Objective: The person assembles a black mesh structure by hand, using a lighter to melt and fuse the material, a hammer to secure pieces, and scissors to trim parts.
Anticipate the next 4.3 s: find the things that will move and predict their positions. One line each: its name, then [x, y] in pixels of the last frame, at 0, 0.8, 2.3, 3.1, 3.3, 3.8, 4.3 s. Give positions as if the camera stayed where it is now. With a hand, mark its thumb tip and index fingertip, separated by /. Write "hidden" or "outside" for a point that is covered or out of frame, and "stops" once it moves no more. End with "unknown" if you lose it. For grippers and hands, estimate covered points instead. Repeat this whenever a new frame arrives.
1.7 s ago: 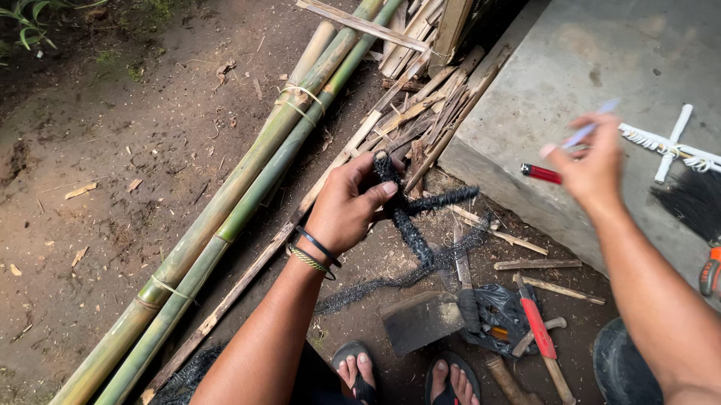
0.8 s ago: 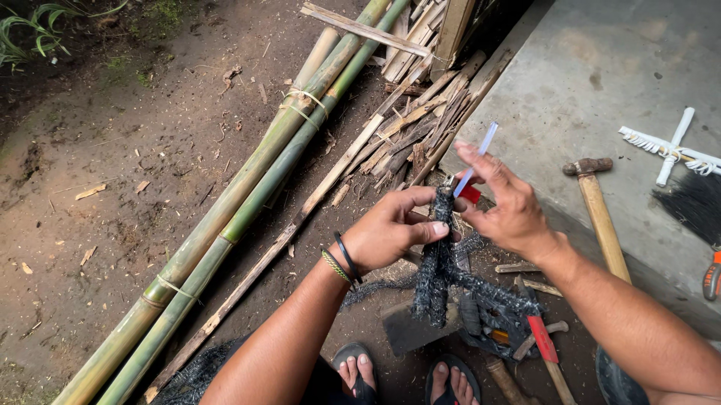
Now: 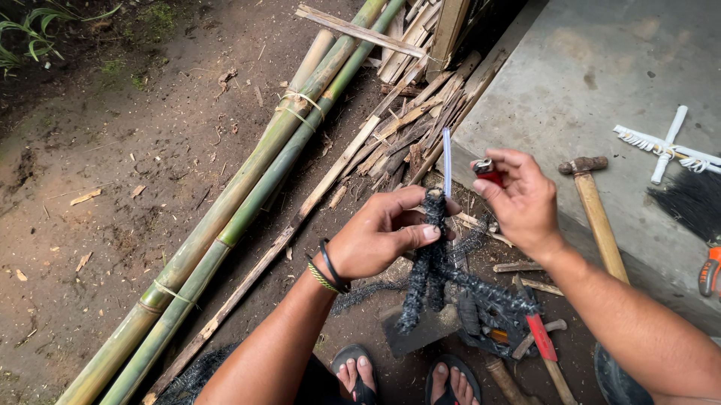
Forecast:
wooden cross frame wrapped in black mesh: [434, 261] [441, 275] [441, 276] [442, 277] [443, 277] [444, 277] [444, 259]
translucent glue stick: [447, 164] [468, 187] [469, 191] [470, 191] [470, 191] [465, 191] [550, 155]
red lighter: [488, 174] [490, 167] [485, 175] [485, 176] [485, 176] [488, 219] [572, 167]
left hand: [437, 234]/[453, 210] [447, 252]/[465, 232] [450, 252]/[468, 234] [448, 250]/[467, 233] [450, 251]/[467, 233] [453, 246]/[468, 230] [445, 229]/[452, 215]
right hand: [478, 181]/[489, 151] [475, 173]/[483, 155] [471, 179]/[483, 163] [471, 181]/[484, 164] [471, 182]/[484, 165] [466, 204]/[467, 183] [541, 162]/[536, 161]

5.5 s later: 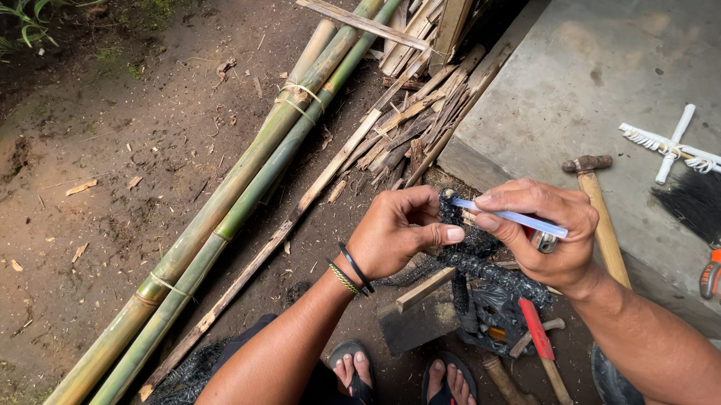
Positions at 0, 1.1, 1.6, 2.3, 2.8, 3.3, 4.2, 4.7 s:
wooden cross frame wrapped in black mesh: [455, 258] [449, 266] [448, 263] [444, 254] [453, 263] [453, 261] [396, 206] [399, 200]
translucent glue stick: [509, 216] [545, 195] [505, 224] [651, 155] [512, 214] [592, 184] [536, 132] [528, 134]
red lighter: [545, 240] [570, 212] [532, 252] [693, 191] [539, 242] [625, 206] [529, 155] [504, 176]
left hand: [459, 235]/[430, 231] [457, 241]/[455, 226] [461, 242]/[443, 232] [445, 225]/[435, 218] [456, 232]/[445, 226] [458, 232]/[448, 227] [382, 186]/[371, 191] [389, 176]/[379, 176]
right hand: [481, 216]/[486, 205] [508, 201]/[510, 192] [471, 223]/[475, 212] [640, 151]/[644, 147] [478, 211]/[486, 201] [566, 199]/[565, 192] [541, 160]/[531, 135] [487, 190]/[498, 175]

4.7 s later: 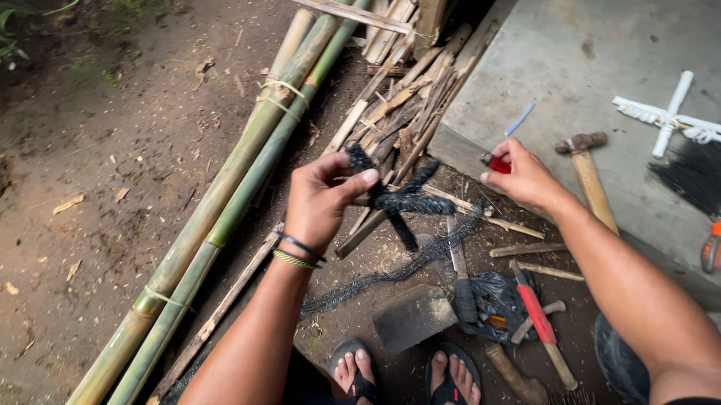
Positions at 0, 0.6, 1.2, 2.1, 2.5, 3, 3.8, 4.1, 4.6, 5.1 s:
wooden cross frame wrapped in black mesh: [385, 201] [395, 207] [496, 160] [514, 216] [547, 205] [557, 200] [572, 182] [566, 169] [568, 191] [566, 199]
red lighter: [497, 164] hidden hidden [565, 189] stops
long black mesh strip: [400, 273] [400, 273] [400, 273] [387, 225] [380, 261] [390, 251] [397, 258] [412, 231] [429, 203] [433, 219]
left hand: [372, 176]/[362, 177] [394, 184]/[377, 184] [374, 138]/[367, 137] [432, 160]/[429, 136] [432, 157]/[435, 140] [459, 163]/[470, 146] [466, 157]/[466, 161] [466, 150]/[469, 136] [467, 143]/[476, 116] [460, 119]/[446, 61]
right hand: [482, 177]/[493, 159] [507, 151]/[509, 144] [500, 186]/[510, 163] [547, 243]/[529, 232] [560, 226]/[557, 220] [579, 217]/[576, 212] [574, 212]/[577, 179] [583, 203]/[576, 185] [572, 223]/[559, 195] [582, 216]/[578, 195]

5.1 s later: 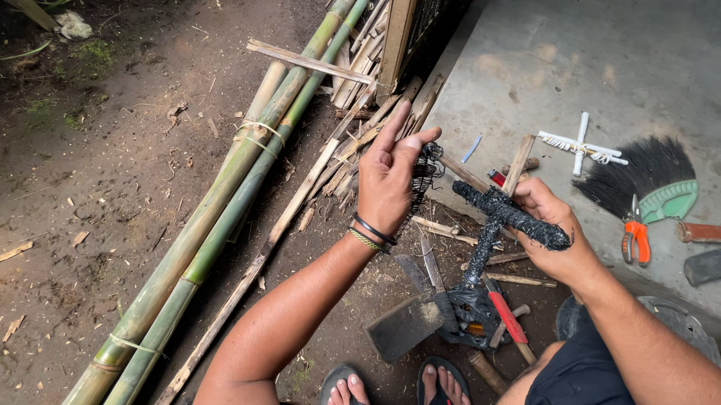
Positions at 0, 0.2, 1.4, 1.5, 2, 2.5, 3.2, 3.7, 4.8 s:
wooden cross frame wrapped in black mesh: [497, 207] [496, 206] [502, 200] [502, 198] [510, 195] [518, 207] [503, 207] [510, 195] [488, 200]
long black mesh strip: [424, 180] [426, 175] [444, 164] [446, 159] [444, 152] [442, 154] [440, 149] [441, 145] [446, 136]
left hand: [415, 143]/[402, 100] [427, 146]/[407, 99] [442, 148]/[446, 155] [445, 152]/[446, 153] [437, 153]/[438, 158] [443, 159]/[433, 159] [440, 153]/[439, 156] [438, 151]/[432, 155] [445, 153]/[436, 170]
right hand: [510, 220]/[505, 202] [503, 220]/[504, 203] [517, 220]/[510, 195] [517, 219]/[508, 194] [519, 216]/[503, 205] [514, 217]/[516, 200] [521, 231]/[498, 227] [527, 215]/[505, 221] [510, 213]/[499, 200]

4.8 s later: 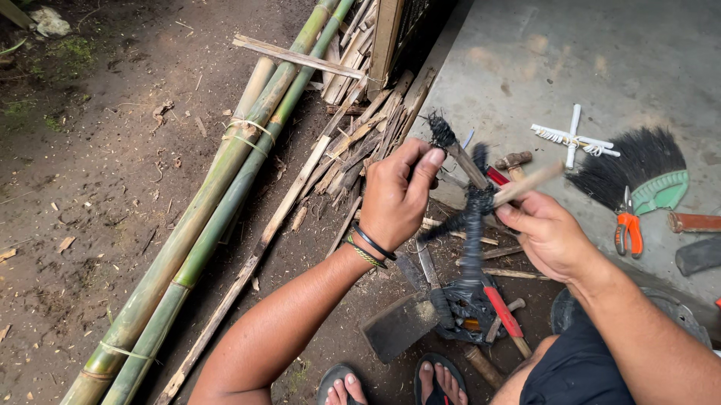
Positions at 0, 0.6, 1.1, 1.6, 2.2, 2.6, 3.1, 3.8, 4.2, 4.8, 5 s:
wooden cross frame wrapped in black mesh: [481, 198] [489, 191] [503, 201] [480, 200] [480, 200] [488, 201] [482, 195] [481, 195] [487, 202] [479, 194] [484, 193]
long black mesh strip: [439, 135] [425, 142] [434, 137] [438, 140] [423, 145] [432, 139] [429, 150] [422, 143] [435, 154] [438, 147] [428, 152]
left hand: [438, 152]/[430, 169] [441, 147]/[420, 175] [437, 150]/[430, 164] [440, 156]/[426, 172] [431, 156]/[418, 172] [435, 158]/[420, 170] [449, 165]/[418, 179] [426, 152]/[424, 168] [428, 152]/[418, 170] [444, 167]/[431, 175] [452, 167]/[428, 181]
right hand: [503, 210]/[491, 197] [480, 221]/[492, 199] [523, 214]/[495, 223] [494, 221]/[481, 205] [490, 224]/[474, 214] [510, 206]/[490, 207] [487, 220]/[488, 208] [501, 218]/[480, 223] [503, 217]/[483, 209] [480, 217]/[484, 206] [481, 215]/[494, 207]

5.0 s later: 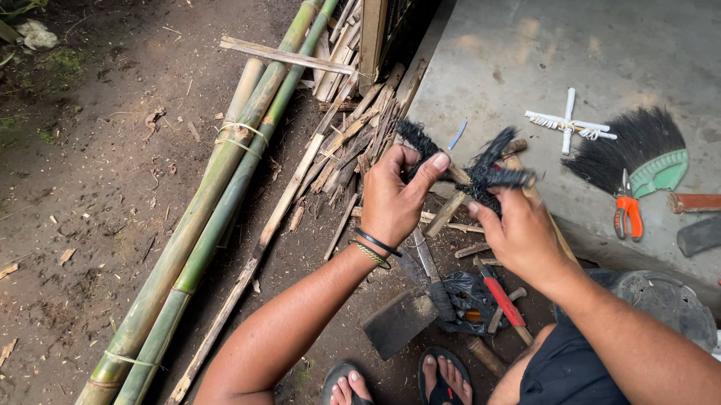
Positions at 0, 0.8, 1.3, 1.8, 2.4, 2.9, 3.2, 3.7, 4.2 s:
wooden cross frame wrapped in black mesh: [478, 183] [470, 200] [475, 189] [478, 194] [466, 189] [477, 185] [476, 192] [464, 191] [472, 182]
long black mesh strip: [418, 144] [433, 154] [433, 149] [429, 153] [430, 150] [432, 151] [433, 152] [436, 152] [440, 161]
left hand: [442, 158]/[419, 174] [425, 152]/[421, 168] [427, 163]/[420, 175] [429, 170]/[419, 178] [431, 172]/[423, 175] [429, 173]/[423, 178] [433, 174]/[425, 179] [434, 178]/[426, 178] [425, 167]/[424, 176]
right hand: [476, 206]/[488, 196] [489, 209]/[468, 199] [489, 202]/[474, 198] [475, 216]/[467, 198] [474, 210]/[478, 209] [478, 212]/[466, 201] [473, 212]/[472, 196] [479, 214]/[469, 203] [490, 195]/[470, 197]

